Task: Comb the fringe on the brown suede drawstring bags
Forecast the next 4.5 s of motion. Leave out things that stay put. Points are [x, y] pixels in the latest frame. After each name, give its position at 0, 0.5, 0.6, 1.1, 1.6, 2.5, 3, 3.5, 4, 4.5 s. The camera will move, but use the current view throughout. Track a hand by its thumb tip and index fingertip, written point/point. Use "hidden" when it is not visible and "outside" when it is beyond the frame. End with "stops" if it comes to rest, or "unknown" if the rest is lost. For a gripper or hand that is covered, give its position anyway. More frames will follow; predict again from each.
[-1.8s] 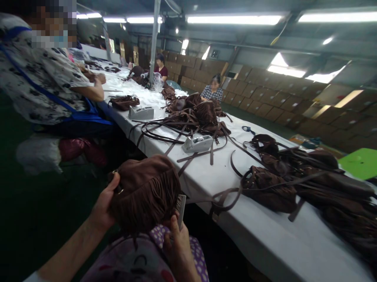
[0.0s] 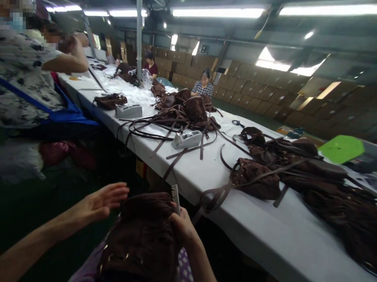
brown suede fringed drawstring bag: [141, 239] [147, 235] [144, 230] [135, 245] [139, 219] [130, 231] [127, 230] [129, 225] [128, 223] [127, 227]
small white comb: [176, 201] [188, 196] [194, 189] [174, 224] [153, 235] [169, 213] [177, 213] [174, 212] [152, 232] [173, 208]
right hand: [169, 217]/[164, 209] [179, 206]/[177, 199] [185, 197]/[185, 191] [179, 242]/[176, 222] [163, 255]/[158, 234] [177, 228]/[172, 217] [184, 226]/[178, 220] [183, 221]/[178, 211] [169, 231]/[166, 218] [180, 219]/[177, 213]

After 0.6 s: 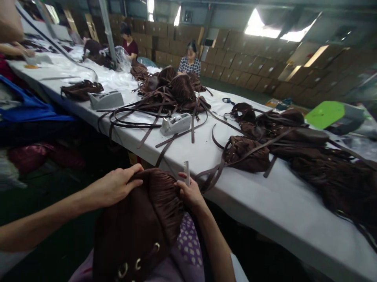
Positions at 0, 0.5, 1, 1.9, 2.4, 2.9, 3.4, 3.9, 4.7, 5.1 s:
brown suede fringed drawstring bag: [138, 223] [132, 238] [132, 214] [122, 228] [118, 228] [120, 222] [119, 220] [119, 224] [105, 235] [111, 226]
small white comb: [187, 174] [171, 210] [152, 223] [165, 201] [174, 199] [170, 199] [150, 222] [170, 195] [181, 192] [156, 203]
left hand: [142, 182]/[141, 181] [129, 200]/[129, 198] [150, 276]/[165, 229] outside/[140, 262] [130, 277]/[135, 272] outside/[140, 263] [138, 276]/[147, 263] outside/[140, 273] outside/[122, 281] [137, 275]/[134, 264]
right hand: [179, 183]/[179, 177] [177, 227]/[172, 209] [164, 239]/[157, 222] [175, 213]/[169, 204] [181, 210]/[175, 205] [180, 206]/[174, 198] [167, 218]/[162, 207] [178, 204]/[174, 199] [190, 196]/[187, 194] [160, 206]/[157, 204]

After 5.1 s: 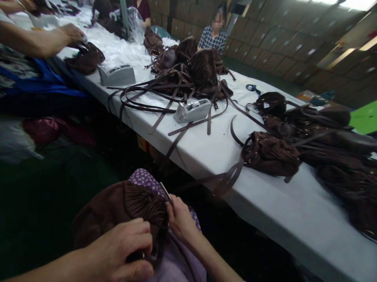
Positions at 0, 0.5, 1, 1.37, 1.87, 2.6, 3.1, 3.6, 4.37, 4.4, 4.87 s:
brown suede fringed drawstring bag: [123, 218] [130, 219] [134, 219] [138, 218] [128, 221] [139, 220] [128, 225] [136, 217] [150, 226] stops
small white comb: [167, 194] [149, 219] [170, 189] [182, 191] [198, 189] [189, 185] [176, 185] [162, 184] [193, 180] [189, 179] [151, 189]
left hand: [148, 274]/[145, 259] [131, 265]/[147, 254] unknown
right hand: [171, 199]/[168, 195] [170, 227]/[159, 214] [187, 199]/[181, 186] [191, 203]/[186, 196] [207, 200]/[203, 194] [201, 197]/[195, 191] [226, 213]/[221, 210] [166, 199]/[166, 195] [193, 187]/[187, 188] [189, 187]/[184, 188] [158, 206]/[154, 193]

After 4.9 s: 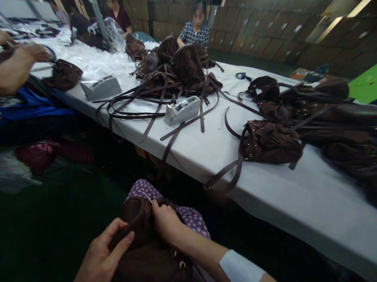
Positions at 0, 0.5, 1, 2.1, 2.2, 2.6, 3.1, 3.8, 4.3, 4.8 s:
brown suede fringed drawstring bag: [147, 244] [144, 241] [149, 238] [156, 205] [157, 204] [171, 211] [188, 167] [178, 170] [194, 162] [202, 127]
small white comb: [149, 200] [189, 185] [164, 175] [163, 218] [161, 220] [154, 232] [195, 215] [194, 197] [193, 187] [224, 187]
left hand: [133, 229]/[131, 232] [116, 230]/[114, 231] [127, 228]/[123, 231] [144, 177]/[141, 174] [153, 178]/[150, 178] [179, 188]/[174, 184] [186, 122]/[185, 113] [219, 115]/[203, 119] [220, 135]/[213, 130] [230, 111]/[223, 106]
right hand: [158, 216]/[153, 203] [193, 192]/[191, 186] [171, 188]/[168, 185] [158, 232]/[157, 223] [156, 236]/[154, 228] [158, 243]/[150, 241] [194, 232]/[190, 214] [206, 166]/[193, 159] [203, 195]/[197, 194] [243, 184]/[230, 179]

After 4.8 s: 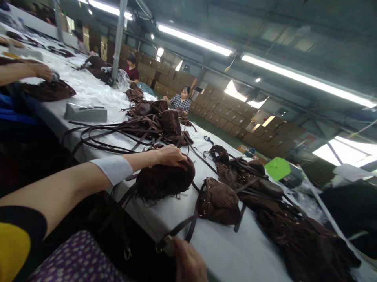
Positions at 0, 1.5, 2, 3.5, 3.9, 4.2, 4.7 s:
brown suede fringed drawstring bag: [165, 176] [157, 220] [162, 210] [166, 191] [163, 197] [155, 190] [154, 186]
small white comb: [168, 245] [164, 236] hidden hidden [172, 210] [162, 215] [168, 199]
left hand: [187, 170]/[184, 163] [184, 206]/[183, 195] [183, 180]/[178, 173] [160, 216]/[164, 199] [137, 194]/[149, 199] [141, 181]/[146, 173] [127, 194]/[139, 181]
right hand: [185, 243]/[176, 236] [171, 236]/[166, 232] [142, 276]/[141, 279] [166, 208]/[162, 208] [175, 208]/[172, 207] [166, 211]/[163, 213] [148, 186]/[142, 183]

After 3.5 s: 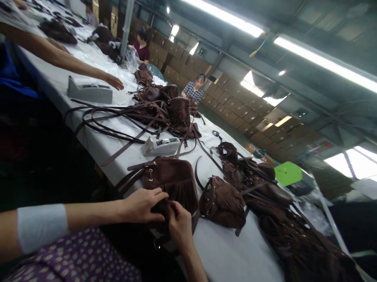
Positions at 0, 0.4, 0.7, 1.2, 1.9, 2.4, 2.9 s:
brown suede fringed drawstring bag: [170, 188] [166, 193] [159, 185] [158, 181] [159, 185] [154, 181] [157, 182]
small white comb: hidden [174, 208] [164, 213] [171, 197] [163, 196] [161, 201] hidden
left hand: [162, 215]/[168, 196] [139, 189]/[151, 195] [143, 174]/[150, 166] [128, 186]/[142, 175] [136, 179]/[139, 181] [135, 165]/[137, 170] [138, 162]/[140, 170]
right hand: [169, 207]/[164, 205] [178, 207]/[175, 204] [169, 210]/[164, 210] [151, 180]/[145, 177] [162, 193]/[161, 200] [165, 201]/[160, 196] [149, 187]/[143, 187]

